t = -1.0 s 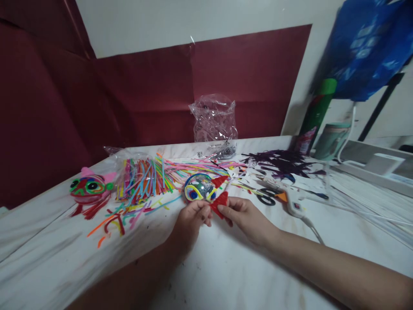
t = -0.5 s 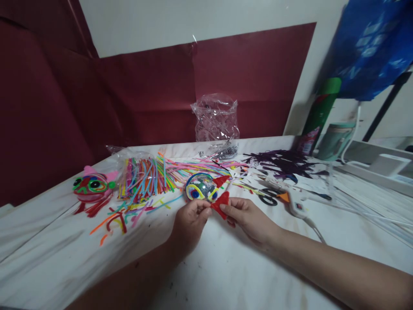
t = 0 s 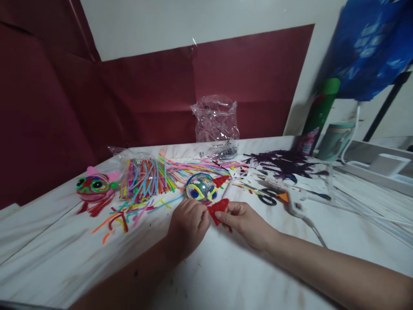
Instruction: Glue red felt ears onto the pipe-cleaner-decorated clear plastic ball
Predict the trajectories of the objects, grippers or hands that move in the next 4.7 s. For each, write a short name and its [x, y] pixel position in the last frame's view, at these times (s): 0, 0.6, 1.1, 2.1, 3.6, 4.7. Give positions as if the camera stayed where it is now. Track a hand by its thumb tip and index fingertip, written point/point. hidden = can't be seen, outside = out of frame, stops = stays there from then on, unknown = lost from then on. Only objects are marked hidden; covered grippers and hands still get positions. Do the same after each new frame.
left hand: [203, 209]/[206, 218] [204, 204]/[206, 213] [206, 207]/[210, 209] [207, 211]/[211, 210] [213, 218]/[208, 216] [211, 221]/[208, 221]
right hand: [213, 213]/[225, 224] [214, 212]/[227, 222] [216, 209]/[224, 220] [218, 211]/[225, 222] [214, 223]/[218, 230] [216, 223]/[219, 230]

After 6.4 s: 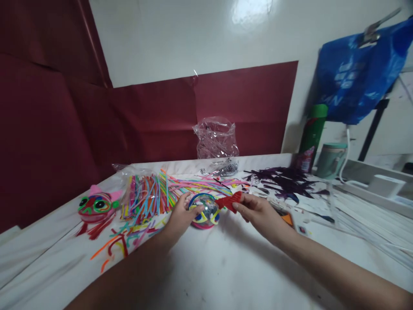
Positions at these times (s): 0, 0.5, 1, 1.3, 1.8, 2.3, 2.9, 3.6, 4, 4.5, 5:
red triangular ear: [233, 201] [202, 197] [201, 197] [200, 196] [198, 198] [193, 198] stops
left hand: [203, 206]/[194, 194] [209, 217]/[199, 197] [202, 210]/[198, 197] [200, 203]/[200, 202] [198, 201]/[197, 202] [195, 201]/[193, 201] [193, 201]/[192, 199] [195, 201]/[191, 204] stops
right hand: [230, 203]/[234, 211] [205, 199]/[206, 204] [204, 200]/[204, 204] [204, 201]/[204, 205] [231, 184]/[230, 187] [222, 214]/[218, 211] [225, 215]/[221, 211] [221, 215]/[220, 212] [220, 216]/[221, 214] [221, 214]/[223, 211] [223, 210]/[223, 206]

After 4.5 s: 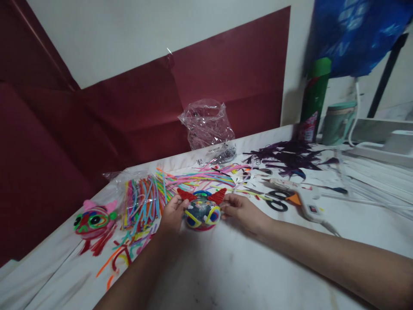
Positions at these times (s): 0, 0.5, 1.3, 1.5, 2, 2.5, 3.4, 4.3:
left hand: [189, 200]/[187, 203] [192, 201]/[190, 202] [196, 204]/[195, 200] [196, 205]/[195, 200] [196, 206]/[196, 202] [194, 207]/[194, 203] [189, 205]/[189, 202] [191, 207]/[191, 201]

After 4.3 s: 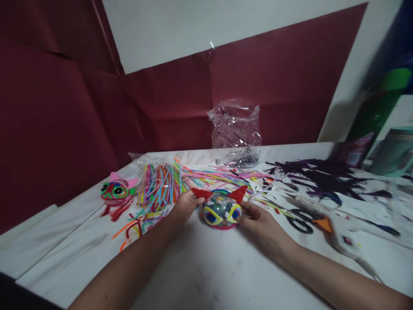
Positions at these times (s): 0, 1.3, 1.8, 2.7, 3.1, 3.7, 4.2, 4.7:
red triangular ear: [201, 194] [202, 194] [203, 194] [210, 198] [208, 194] [202, 190] [197, 200] [198, 199]
left hand: [207, 199]/[207, 195] [209, 199]/[209, 195] [210, 201]/[210, 196] [213, 204]/[215, 196] [213, 201]/[214, 201] [206, 195]/[201, 200] [205, 196]/[198, 205] [227, 218]/[214, 189]
right hand: [234, 216]/[233, 203] [233, 217]/[232, 202] [233, 218]/[232, 202] [232, 215]/[230, 203] [232, 217]/[231, 204] [231, 217]/[231, 205] [234, 217]/[231, 204] [235, 206]/[232, 196]

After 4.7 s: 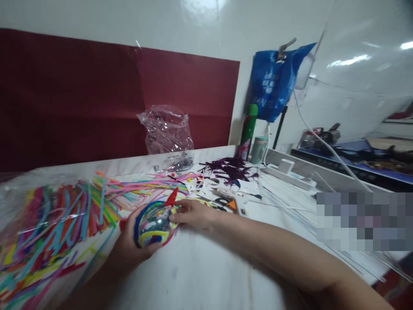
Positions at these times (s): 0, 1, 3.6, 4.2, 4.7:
white hot glue gun: [237, 201] [240, 198] hidden [202, 244] [204, 239]
left hand: [160, 237]/[146, 207] [162, 234]/[145, 206] [166, 245]/[148, 212] stops
right hand: [166, 220]/[166, 209] [238, 204]/[244, 198] unknown

